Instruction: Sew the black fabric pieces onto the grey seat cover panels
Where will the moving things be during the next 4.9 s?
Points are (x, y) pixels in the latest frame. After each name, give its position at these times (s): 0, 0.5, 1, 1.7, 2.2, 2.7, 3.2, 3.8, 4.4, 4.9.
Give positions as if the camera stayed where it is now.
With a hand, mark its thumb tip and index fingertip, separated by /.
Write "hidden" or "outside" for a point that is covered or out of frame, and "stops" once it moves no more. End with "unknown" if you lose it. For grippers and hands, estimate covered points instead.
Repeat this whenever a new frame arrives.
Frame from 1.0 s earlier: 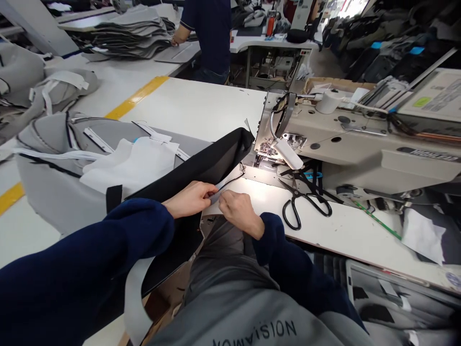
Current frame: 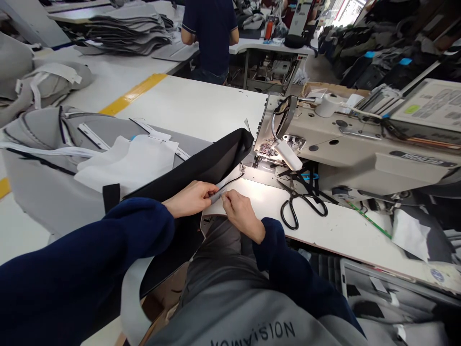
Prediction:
grey and black fabric seat cover: (131, 185) (132, 185) (135, 183) (155, 178) (177, 188) (173, 152) (177, 149) (182, 145) (184, 157) (182, 161)
left hand: (211, 200)/(219, 201) (211, 199)/(221, 199) (210, 200)/(218, 200) (218, 183)/(230, 168) (222, 148)/(219, 139) (216, 141)/(213, 133) (217, 141)/(226, 124) (237, 173)/(245, 161) (234, 174)/(237, 174) (243, 166)/(241, 170)
right hand: (224, 198)/(223, 200) (224, 199)/(220, 200) (232, 194)/(225, 188) (243, 179)/(240, 177) (233, 174)/(236, 178) (243, 166)/(244, 170) (231, 167)/(230, 166) (238, 174)/(236, 164) (234, 194)/(235, 184) (242, 187)/(243, 181)

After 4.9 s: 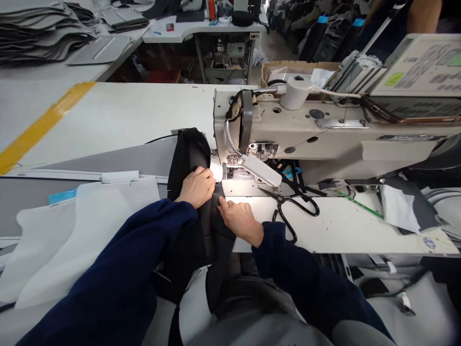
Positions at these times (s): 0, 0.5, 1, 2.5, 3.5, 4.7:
grey and black fabric seat cover: (126, 204) (134, 204) (137, 201) (143, 213) (141, 216) (149, 218)
left hand: (215, 181)/(215, 185) (214, 181)/(214, 186) (213, 181)/(213, 184) (231, 185)/(233, 182) (233, 189)/(237, 181) unknown
right hand: (220, 207)/(221, 198) (221, 207)/(222, 200) (252, 182)/(253, 172) (244, 232)/(235, 227) (249, 236)/(245, 232) (241, 241)/(234, 225)

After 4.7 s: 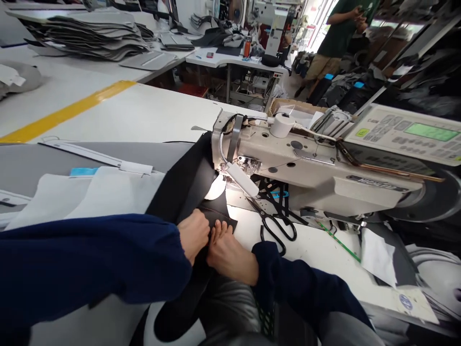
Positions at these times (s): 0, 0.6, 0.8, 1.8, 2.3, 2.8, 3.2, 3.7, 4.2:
grey and black fabric seat cover: (137, 200) (132, 199) (136, 195) (144, 189) (145, 185) (142, 185) (142, 184) (147, 180) (146, 179)
right hand: (213, 247)/(212, 230) (217, 239)/(211, 229) (216, 240)/(210, 229) (222, 228)/(216, 219) (222, 227)/(216, 215) (189, 256)/(189, 248) (189, 250)/(189, 244) (194, 247)/(192, 237) (186, 257)/(184, 235)

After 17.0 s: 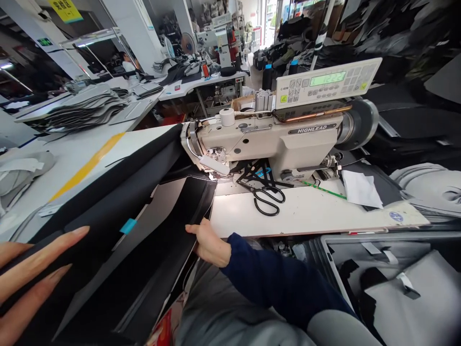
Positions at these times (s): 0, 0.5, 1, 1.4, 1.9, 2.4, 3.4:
grey and black fabric seat cover: (115, 216) (114, 215) (113, 214) (124, 209) (126, 208) (127, 204) (138, 230)

